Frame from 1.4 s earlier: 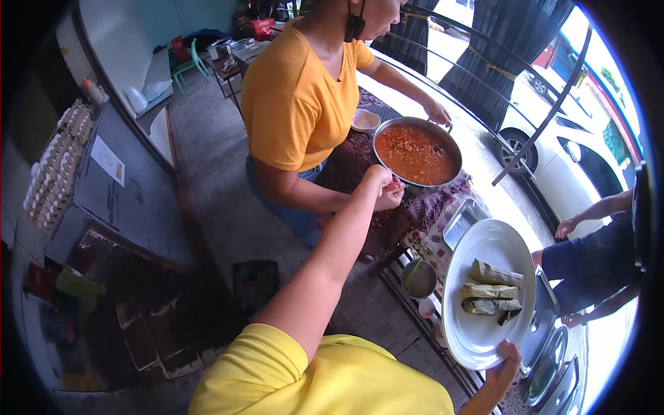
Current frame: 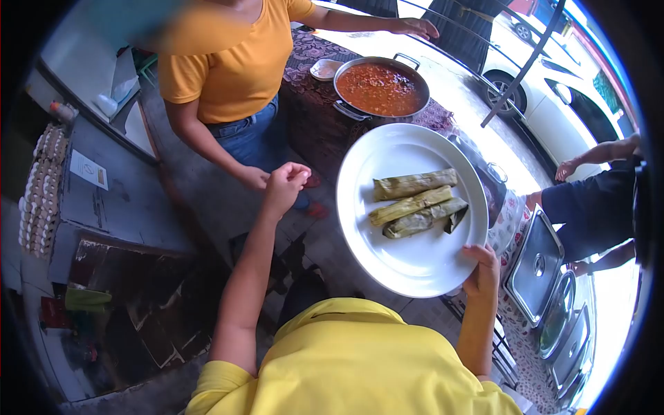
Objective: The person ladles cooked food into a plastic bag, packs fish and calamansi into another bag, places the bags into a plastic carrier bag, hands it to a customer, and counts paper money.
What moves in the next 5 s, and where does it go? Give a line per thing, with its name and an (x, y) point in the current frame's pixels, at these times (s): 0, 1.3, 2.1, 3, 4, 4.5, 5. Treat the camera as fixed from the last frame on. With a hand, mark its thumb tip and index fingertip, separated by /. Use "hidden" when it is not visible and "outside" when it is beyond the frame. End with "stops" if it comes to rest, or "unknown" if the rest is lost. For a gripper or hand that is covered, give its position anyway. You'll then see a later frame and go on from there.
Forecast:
white plate with leaf-wrapped rolls: (413, 210) (286, 45) (327, 64) hidden (281, 47) stops
clear plastic bag: hidden hidden hidden (109, 86) (131, 84) (136, 127) (192, 193)
left hand: (305, 172)/(309, 171) (239, 148)/(240, 151) (168, 88)/(168, 89) (119, 114)/(120, 114) (134, 79)/(131, 85) (140, 133)/(141, 135) (217, 196)/(223, 196)
right hand: (468, 248)/(466, 232) (290, 50)/(296, 51) (317, 53)/(325, 55) (109, 88)/(109, 85) (113, 95)/(118, 93) (126, 126)/(132, 141) (182, 197)/(188, 220)

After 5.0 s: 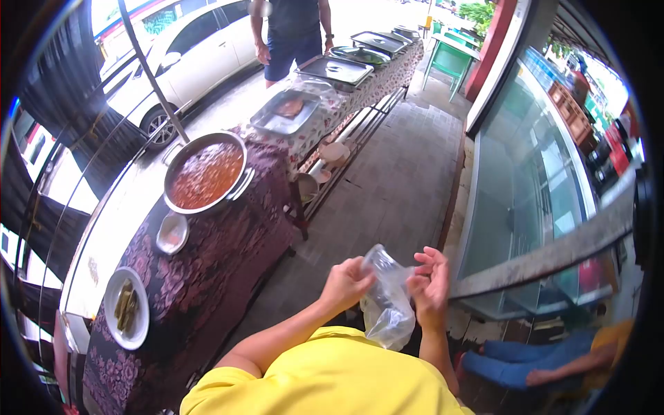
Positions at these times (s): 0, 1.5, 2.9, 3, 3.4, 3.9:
clear plastic bag: (387, 298) (376, 133) (378, 153) (380, 141) (409, 84) (423, 71)
small patterned white bowl: hidden (350, 115) (355, 137) (370, 135) (424, 91) (428, 75)
left hand: (374, 274)/(369, 271) (383, 136)/(383, 139) (387, 159)/(380, 158) (390, 148)/(382, 145) (421, 92)/(414, 85) (437, 76)/(432, 67)
right hand: (409, 274)/(426, 250) (376, 128)/(369, 131) (357, 130)/(354, 129) (369, 128)/(368, 130) (423, 90)/(405, 95) (430, 73)/(426, 71)

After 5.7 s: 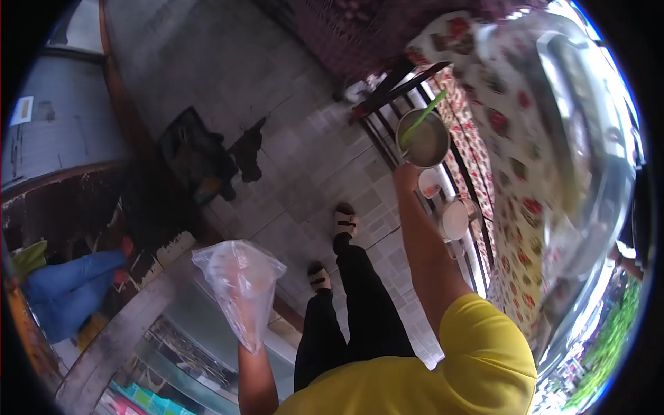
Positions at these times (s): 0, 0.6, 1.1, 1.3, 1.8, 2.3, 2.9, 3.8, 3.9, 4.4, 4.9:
clear plastic bag: hidden hidden hidden hidden hidden hidden hidden (509, 409) (507, 409) (522, 404) outside
metal serving spoon: hidden hidden (465, 233) (450, 376) outside outside (549, 382) (569, 375) (569, 372) (568, 375) outside
oval glass lid with knob: (533, 387) (533, 387) (533, 387) (533, 387) (533, 387) (533, 387) (534, 385) (549, 377) stops
right hand: (395, 168)/(399, 172) (430, 165)/(434, 166) (454, 262)/(461, 258) (426, 381)/(425, 381) outside outside (538, 391)/(541, 389) (556, 386)/(560, 380) (556, 383)/(560, 378) (557, 385)/(560, 379) outside

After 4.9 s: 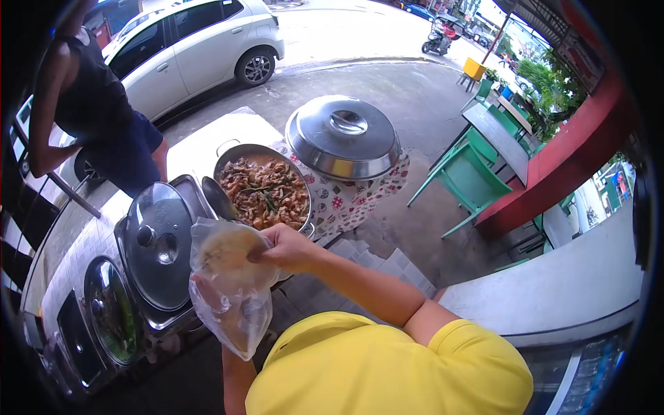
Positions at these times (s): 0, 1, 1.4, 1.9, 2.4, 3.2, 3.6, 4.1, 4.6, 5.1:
clear plastic bag: (233, 280) (257, 224) (250, 226) (285, 263) (280, 276) (254, 275) (258, 270) (239, 255) (218, 249) (214, 239)
small patterned white bowl: (237, 259) (257, 217) (246, 223) (283, 255) (278, 263) (247, 263) (251, 259) (233, 245) (214, 240) (212, 230)
metal serving spoon: (220, 199) (257, 143) (210, 284) (324, 287) (273, 151) (247, 157) (251, 153) (258, 162) (259, 173) (267, 161)
left hand: (211, 281)/(202, 269) (252, 255)/(250, 239) (259, 257)/(247, 251) (282, 279)/(268, 280) (267, 273)/(251, 276) (255, 275)/(238, 282) (253, 267)/(235, 276) (238, 253)/(217, 260) (225, 248)/(202, 252) (223, 237)/(198, 237)
right hand: (250, 260)/(244, 255) (283, 201)/(290, 195) (278, 285)/(267, 259) (368, 250)/(357, 249) (313, 135)/(302, 134) (268, 127)/(257, 137) (263, 126)/(260, 132) (267, 143)/(263, 146) (272, 152)/(265, 154) (281, 139)/(275, 141)

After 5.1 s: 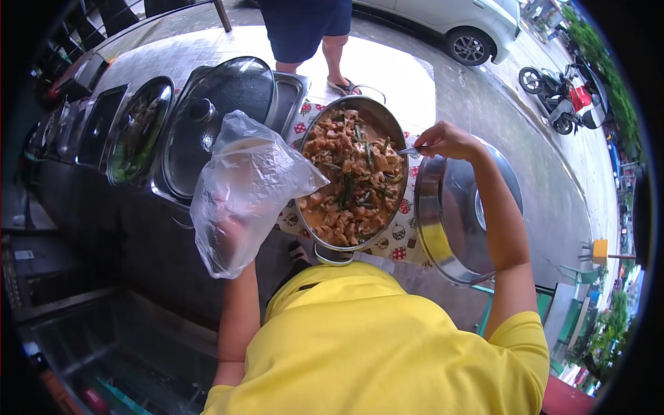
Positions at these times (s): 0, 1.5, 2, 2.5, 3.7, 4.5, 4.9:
clear plastic bag: (247, 190) (311, 210) (291, 222) (282, 221) (345, 185) (341, 190) (340, 192)
small patterned white bowl: (254, 178) (317, 191) (295, 205) (285, 202) (353, 168) (350, 176) (349, 178)
metal serving spoon: (388, 156) (365, 132) (366, 130) (365, 151) (376, 161) (359, 158) (374, 162)
left hand: (259, 196)/(233, 173) (264, 199)/(294, 179) (248, 214)/(269, 193) (242, 213)/(259, 193) (305, 170)/(327, 166) (306, 172)/(333, 167) (306, 172)/(334, 168)
right hand: (423, 152)/(417, 146) (433, 131)/(422, 128) (421, 122)/(403, 119) (391, 147)/(389, 143) (431, 161)/(429, 153) (451, 162)/(433, 151) (460, 168)/(449, 158)

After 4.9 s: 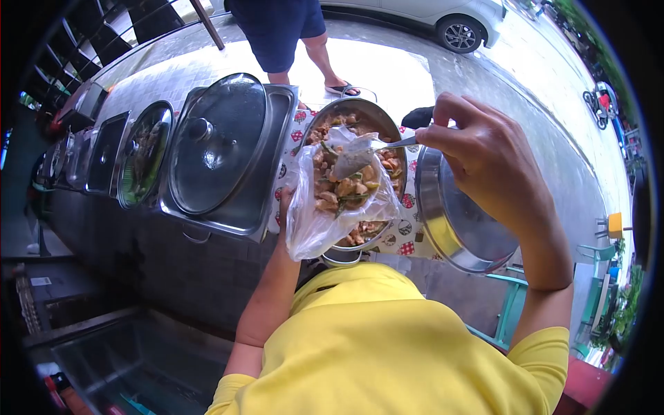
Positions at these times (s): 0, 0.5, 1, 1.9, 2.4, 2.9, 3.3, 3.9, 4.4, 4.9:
clear plastic bag: (337, 192) (337, 198) (323, 200) (303, 197) (340, 199) (326, 204) (303, 211) (332, 186) (334, 203) (300, 260)
small patterned white bowl: (344, 177) (344, 183) (328, 184) (308, 181) (347, 183) (334, 189) (309, 196) (338, 174) (343, 189) (303, 245)
metal serving spoon: (355, 157) (336, 160) (356, 131) (378, 134) (350, 142) (358, 136) (368, 139) (359, 145) (370, 161) (376, 154)
left hand: (302, 176)/(328, 169) (297, 183)/(324, 174) (281, 187)/(308, 175) (263, 193)/(286, 177) (299, 179)/(332, 169) (281, 190)/(311, 176) (263, 209)/(285, 190) (301, 174)/(314, 177) (296, 182)/(327, 175) (264, 257)/(281, 253)
right hand: (443, 151)/(428, 141) (421, 152)/(400, 146) (438, 131)/(428, 125) (430, 159)/(427, 149) (425, 176)/(412, 162) (430, 153)/(423, 144) (396, 153)/(392, 142) (419, 189)/(415, 174) (424, 214)/(422, 202) (404, 192)/(406, 182)

